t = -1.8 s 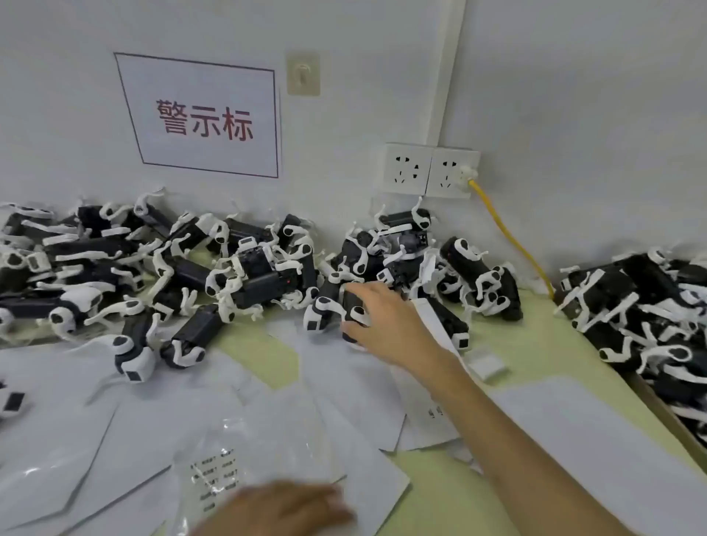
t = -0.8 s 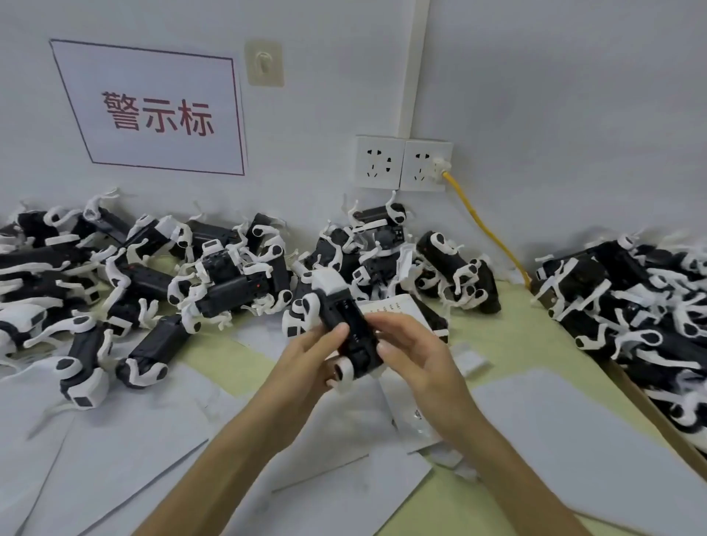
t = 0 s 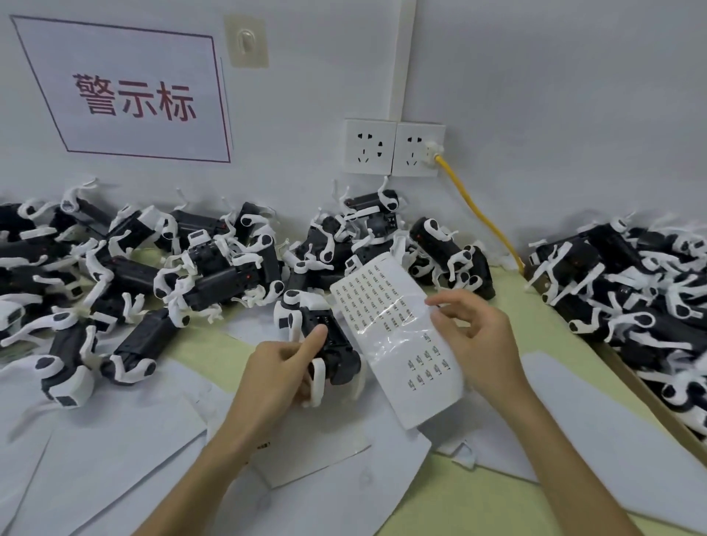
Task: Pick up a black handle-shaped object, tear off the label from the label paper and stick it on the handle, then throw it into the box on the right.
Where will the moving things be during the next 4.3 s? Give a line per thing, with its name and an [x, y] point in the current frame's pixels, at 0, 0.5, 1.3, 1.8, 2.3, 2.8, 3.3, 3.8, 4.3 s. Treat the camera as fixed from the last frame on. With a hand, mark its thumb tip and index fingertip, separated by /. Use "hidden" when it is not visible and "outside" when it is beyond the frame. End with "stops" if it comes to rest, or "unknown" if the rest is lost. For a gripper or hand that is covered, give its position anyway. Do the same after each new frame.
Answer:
black handle-shaped toy with white legs: [327, 344] [345, 351] [348, 368] [346, 374] hidden hidden hidden hidden hidden
white label sheet: [398, 340] [403, 346] [406, 349] [344, 322] [349, 328] [336, 332] [337, 344] [335, 344] [330, 345]
left hand: [322, 322]/[304, 382] [344, 339]/[343, 384] [352, 356]/[342, 390] [372, 339]/[382, 337] [353, 411]/[386, 363] [372, 362]/[364, 329] [367, 364]/[373, 348] [363, 352]/[366, 341] [369, 364]/[373, 347]
right hand: [434, 313]/[428, 302] [384, 399]/[391, 326] [428, 359]/[427, 370] [362, 347]/[350, 364] [371, 363]/[368, 335] [363, 370]/[362, 336] [372, 362]/[374, 342] [371, 362]/[370, 345] [372, 356]/[374, 352]

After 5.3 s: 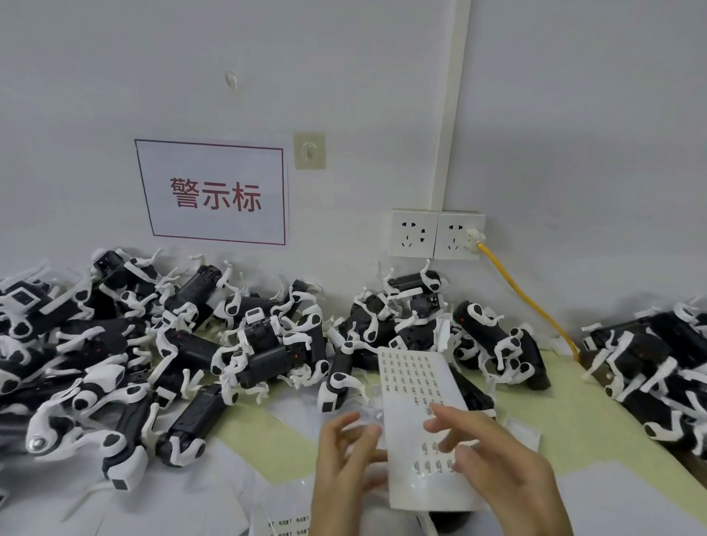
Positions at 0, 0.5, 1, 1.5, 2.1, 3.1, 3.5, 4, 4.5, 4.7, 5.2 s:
black handle-shaped toy with white legs: [444, 511] [444, 511] [444, 511] [444, 511] [444, 511] [424, 446] [447, 432] [473, 457] [424, 467] [425, 471] [435, 477]
white label sheet: [425, 429] [427, 421] [452, 428] [448, 424] [447, 418] hidden hidden hidden hidden hidden hidden
small label sticker: [430, 408] [410, 429] [433, 440] hidden hidden [666, 372] [609, 385] [538, 400] [470, 415] [437, 441] [440, 443]
left hand: [394, 438]/[377, 418] [411, 450]/[415, 444] [428, 463]/[440, 450] [413, 460]/[416, 467] [412, 452]/[420, 455] [399, 456]/[406, 452] [411, 474]/[414, 483] [385, 438]/[381, 403] [437, 474]/[430, 456] [448, 492]/[429, 441] [454, 493]/[429, 431]
right hand: [456, 454]/[432, 421] [433, 460]/[411, 415] [433, 448]/[436, 425] [428, 466]/[427, 465] [437, 466]/[441, 469] [601, 416]/[652, 382] [495, 411]/[477, 390] [500, 432]/[508, 371] [467, 433]/[474, 426] [442, 448]/[441, 451] [437, 441]/[439, 454]

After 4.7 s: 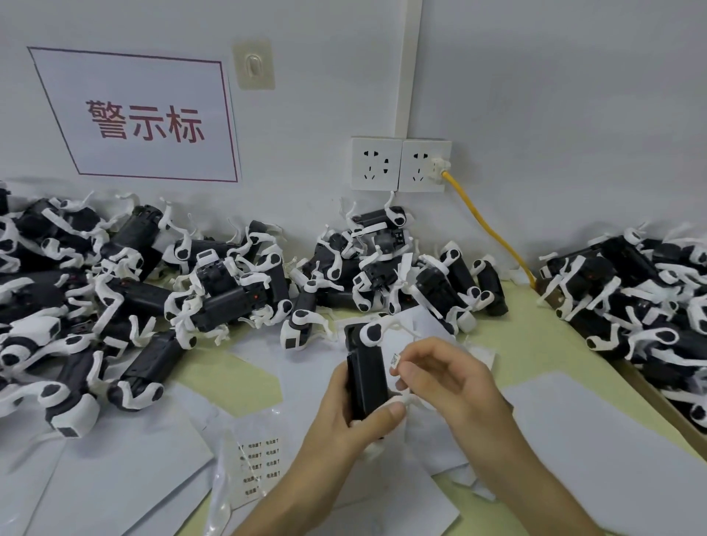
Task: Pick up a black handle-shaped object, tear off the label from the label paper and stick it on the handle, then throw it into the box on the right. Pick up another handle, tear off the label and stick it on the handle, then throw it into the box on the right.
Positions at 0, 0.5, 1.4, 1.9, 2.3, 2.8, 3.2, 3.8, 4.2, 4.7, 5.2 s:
black handle-shaped toy with white legs: [368, 381] [376, 380] [382, 387] [381, 385] [381, 383] [389, 393] [382, 391] [372, 414] [466, 274] hidden hidden
small label sticker: [395, 364] [398, 366] [402, 371] [401, 371] [401, 370] [398, 371] [396, 372] [391, 391] hidden hidden hidden
left hand: [406, 408]/[389, 366] [411, 408]/[390, 356] [412, 415]/[389, 355] [409, 415]/[389, 353] [414, 415]/[387, 347] [408, 420]/[410, 378] [396, 403]/[403, 378] [358, 361]/[395, 415] [303, 335]/[339, 361] [320, 350]/[352, 381] [347, 383]/[363, 396]
right hand: [400, 369]/[399, 372] [396, 364]/[397, 375] [401, 366]/[401, 379] [401, 369]/[404, 383] [399, 366]/[398, 380] [390, 365]/[402, 387] [397, 369]/[395, 390] [414, 398]/[377, 350] [502, 297]/[496, 272] [553, 277]/[535, 264] [416, 276]/[430, 260]

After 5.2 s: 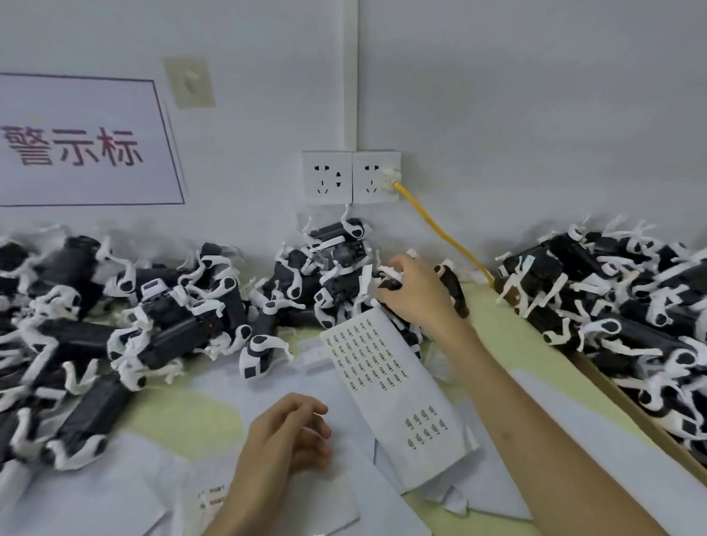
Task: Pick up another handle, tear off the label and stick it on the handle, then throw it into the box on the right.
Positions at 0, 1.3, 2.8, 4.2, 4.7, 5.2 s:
white label sheet: [395, 398] [395, 398] [395, 398] [385, 315] [353, 300] [360, 299]
black handle-shaped toy with white legs: [179, 339] [150, 328] [306, 302] [316, 334] [277, 299] [269, 286]
left hand: [309, 409]/[325, 422] [198, 326]/[168, 281] [313, 314]/[329, 307] [339, 343]/[370, 332] [296, 288]/[337, 295] [282, 271]/[327, 268]
right hand: [374, 289]/[388, 271] [406, 279]/[392, 266] [300, 284]/[282, 242] [391, 246]/[396, 226] [355, 313]/[345, 290] [345, 287]/[350, 275]

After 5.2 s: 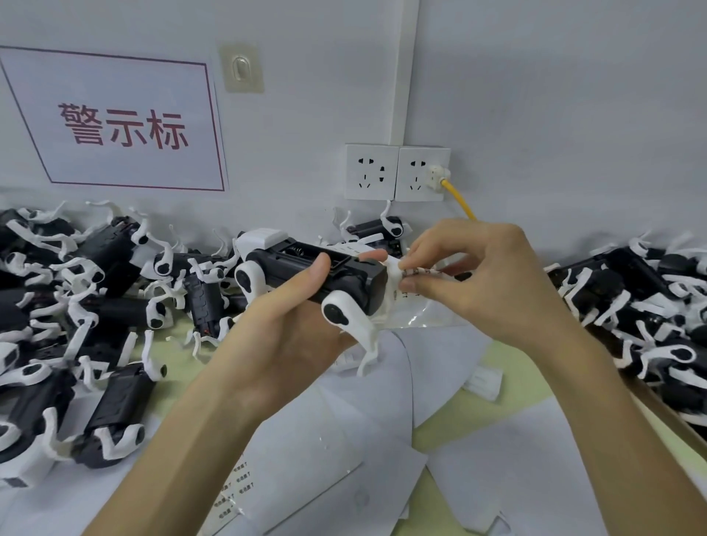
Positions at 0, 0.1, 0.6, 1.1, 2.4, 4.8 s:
white label sheet: [420, 298] [419, 298] [405, 294] [414, 309] [391, 298] [345, 394]
black handle-shaped toy with white legs: [318, 276] [315, 275] [311, 275] [319, 281] [251, 271] [289, 241]
small label sticker: hidden hidden hidden [400, 280] [396, 206] [380, 173]
left hand: [338, 260]/[378, 262] [335, 256]/[374, 259] [328, 253]/[349, 266] [338, 266]/[382, 267] [305, 258]/[309, 260] unknown
right hand: [398, 285]/[406, 271] [397, 283]/[403, 270] [394, 286]/[400, 269] [393, 288]/[412, 281] [437, 225]/[401, 208] [335, 289]/[380, 176]

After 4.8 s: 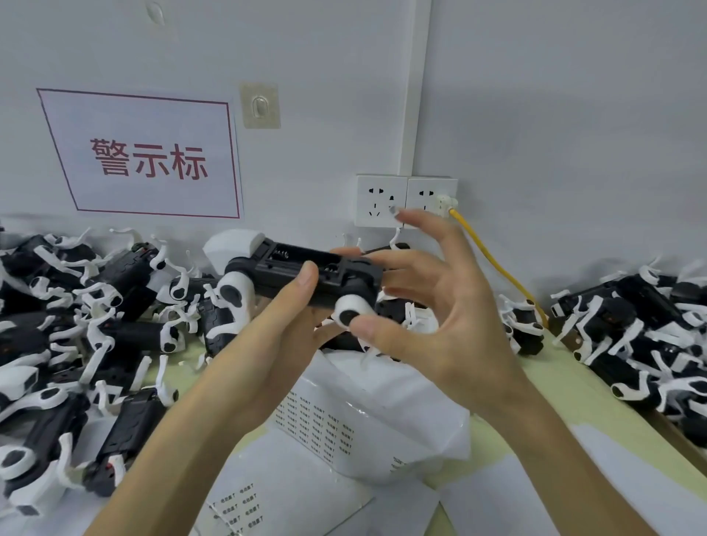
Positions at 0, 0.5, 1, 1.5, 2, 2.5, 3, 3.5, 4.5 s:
black handle-shaped toy with white legs: [307, 274] [382, 304] [345, 285] [356, 292] [357, 291] [357, 291] [358, 294] [359, 293] [377, 311]
small label sticker: [394, 211] [455, 191] [425, 230] [384, 273] [383, 277] [383, 278] [384, 279] [385, 280] hidden
right hand: [351, 321]/[394, 212] [443, 261]/[451, 190] [441, 238]/[428, 234] [387, 270]/[385, 274] [385, 275]/[382, 281] [385, 275]/[384, 282] [384, 279]/[385, 285] [385, 278]/[388, 285] [391, 281]/[409, 307]

